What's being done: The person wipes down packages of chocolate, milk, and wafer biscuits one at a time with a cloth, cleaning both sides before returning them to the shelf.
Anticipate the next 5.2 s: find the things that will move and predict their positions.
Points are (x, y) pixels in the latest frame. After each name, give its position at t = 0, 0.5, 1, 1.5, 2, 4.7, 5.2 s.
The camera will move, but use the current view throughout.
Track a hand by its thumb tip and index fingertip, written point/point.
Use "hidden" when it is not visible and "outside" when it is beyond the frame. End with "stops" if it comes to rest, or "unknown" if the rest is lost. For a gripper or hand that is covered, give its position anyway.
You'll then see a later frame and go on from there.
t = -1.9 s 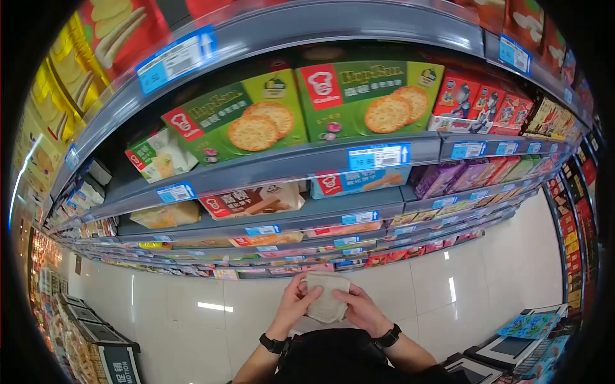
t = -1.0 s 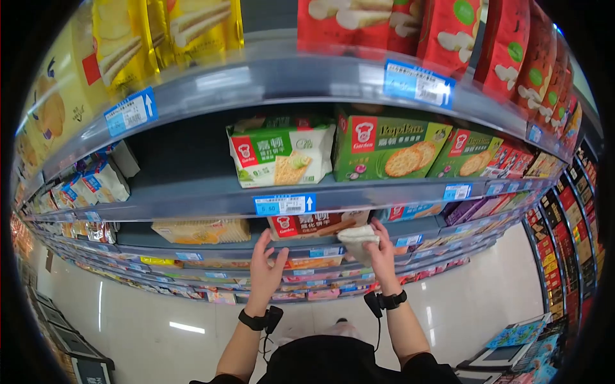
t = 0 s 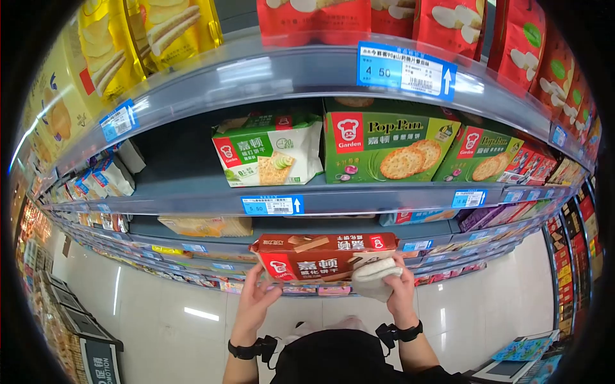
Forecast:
grey-white cleaning cloth: (375, 278) (367, 292) (387, 265) (350, 276) (353, 275) (334, 266) (366, 264)
brown Garden chocolate wafer pack: (323, 257) (305, 312) (304, 292) (291, 286) (293, 287) hidden hidden
left hand: (278, 288)/(266, 262) (277, 296)/(286, 284) (290, 284)/(309, 274) (278, 280)/(308, 271) (278, 283)/(309, 271) unknown
right hand: (386, 278)/(382, 262) (375, 283)/(365, 279) (387, 283)/(391, 268) (355, 301)/(352, 297) (358, 301)/(354, 295) (349, 294)/(339, 287) (363, 283)/(363, 265)

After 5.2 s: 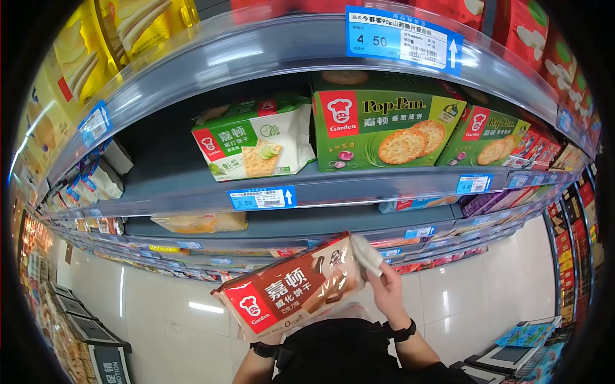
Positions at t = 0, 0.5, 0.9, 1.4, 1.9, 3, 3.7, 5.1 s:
grey-white cleaning cloth: (366, 255) (383, 263) (384, 258) (300, 298) (305, 298) (299, 294) (337, 266) (372, 254)
brown Garden chocolate wafer pack: hidden (310, 274) (294, 270) (318, 280) (314, 284) (311, 278) (295, 280) (294, 277)
right hand: (364, 276)/(363, 257) (372, 268)/(370, 250) (375, 272)/(377, 254) (330, 313)/(318, 304) (332, 317)/(314, 308) (326, 318)/(300, 305) (348, 292)/(336, 279) (371, 269)/(370, 247)

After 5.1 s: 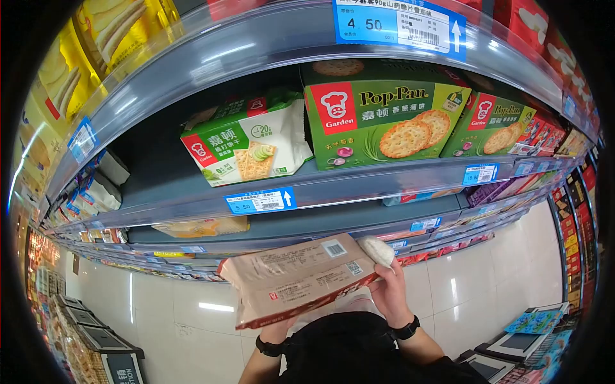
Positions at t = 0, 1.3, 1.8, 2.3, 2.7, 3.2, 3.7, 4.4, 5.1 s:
grey-white cleaning cloth: (378, 251) (319, 282) (303, 292) (297, 293) (305, 279) (352, 256) (375, 250) (345, 256) (295, 297)
brown Garden chocolate wafer pack: (300, 278) (293, 274) (296, 272) (306, 276) (318, 277) (290, 273) (288, 270) (303, 287) (336, 281)
left hand: (310, 299)/(303, 276) (311, 305)/(303, 279) (302, 311)/(300, 283) (301, 309)/(300, 290) (297, 304)/(299, 281) (301, 311)/(298, 280) (296, 303)/(291, 276) (309, 305)/(299, 280) (306, 302)/(305, 277)
right hand: (378, 267)/(376, 243) (332, 308)/(319, 302) (322, 313)/(312, 310) (315, 318)/(297, 312) (317, 305)/(301, 294) (357, 280)/(356, 269) (381, 269)/(380, 254) (349, 278)/(346, 261) (310, 323)/(291, 308)

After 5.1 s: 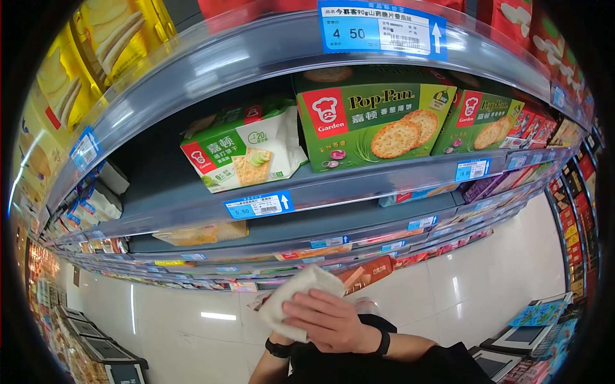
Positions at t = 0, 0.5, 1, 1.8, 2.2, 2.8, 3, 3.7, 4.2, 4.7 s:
grey-white cleaning cloth: (296, 298) (309, 285) (336, 261) (319, 284) (316, 277) (318, 270) (289, 302) (312, 289) (339, 251) (346, 248)
brown Garden chocolate wafer pack: (336, 282) (320, 285) (294, 282) (291, 294) hidden hidden hidden hidden hidden (289, 275)
left hand: (307, 303)/(305, 279) (307, 300)/(302, 280) (304, 301)/(299, 278) (277, 300)/(289, 289) unknown
right hand: (312, 322)/(293, 308) (326, 309)/(311, 295) (347, 287)/(333, 277) (338, 311)/(318, 296) (328, 303)/(321, 291) (332, 295)/(336, 294) (306, 328)/(281, 318) (325, 317)/(303, 308) (346, 277)/(342, 269) (356, 274)/(344, 257)

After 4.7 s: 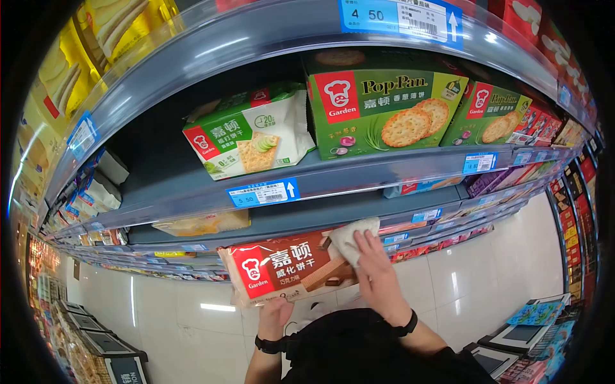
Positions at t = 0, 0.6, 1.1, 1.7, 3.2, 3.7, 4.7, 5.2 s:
grey-white cleaning cloth: (352, 239) (331, 245) (361, 265) (331, 272) (351, 288) (382, 294) (375, 234) (371, 236)
brown Garden chocolate wafer pack: (292, 266) (304, 272) (289, 273) (297, 287) (292, 258) (323, 245) (324, 206) (327, 208)
left hand: (284, 299)/(281, 272) (291, 304)/(287, 277) (285, 293)/(273, 273) (305, 295)/(293, 276) (251, 265)/(267, 247) (284, 252)/(294, 235) (289, 234)/(276, 217) (270, 238)/(269, 222)
right hand: (361, 266)/(349, 248) (338, 277)/(326, 260) (366, 276)/(352, 262) (344, 298)/(326, 288) (373, 303)/(355, 295) (375, 272)/(374, 255) (372, 213)/(388, 185) (379, 213)/(385, 198)

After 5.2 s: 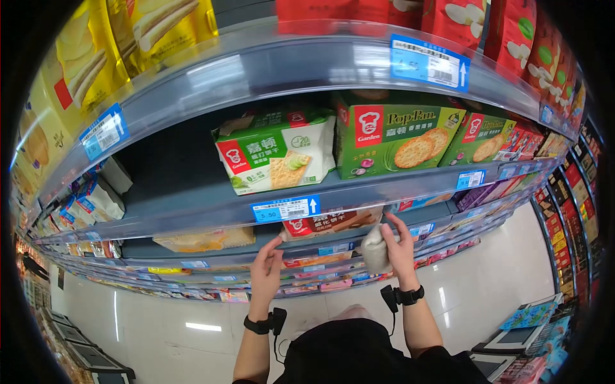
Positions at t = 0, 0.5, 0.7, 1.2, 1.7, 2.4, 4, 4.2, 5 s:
grey-white cleaning cloth: (375, 250) (322, 295) (306, 301) (326, 299) (314, 296) (238, 270) (294, 317) (297, 323) (179, 336)
yellow clear pack of biscuit sticks: (205, 240) (205, 240) (205, 240) (205, 240) (205, 240) (205, 240) (227, 302) (232, 309) (219, 303)
left hand: (281, 253)/(279, 238) (302, 306)/(297, 285) (303, 310)/(289, 280) (311, 295)/(303, 287) (302, 285)/(292, 278) (174, 266)/(163, 254) (169, 311)/(198, 294) (204, 315)/(226, 305) (194, 317)/(212, 304)
right hand: (382, 228)/(386, 215) (331, 287)/(324, 273) (313, 289)/(305, 280) (332, 282)/(323, 279) (319, 291)/(309, 279) (242, 272)/(242, 260) (301, 307)/(295, 300) (302, 310)/(296, 304) (205, 349)/(185, 336)

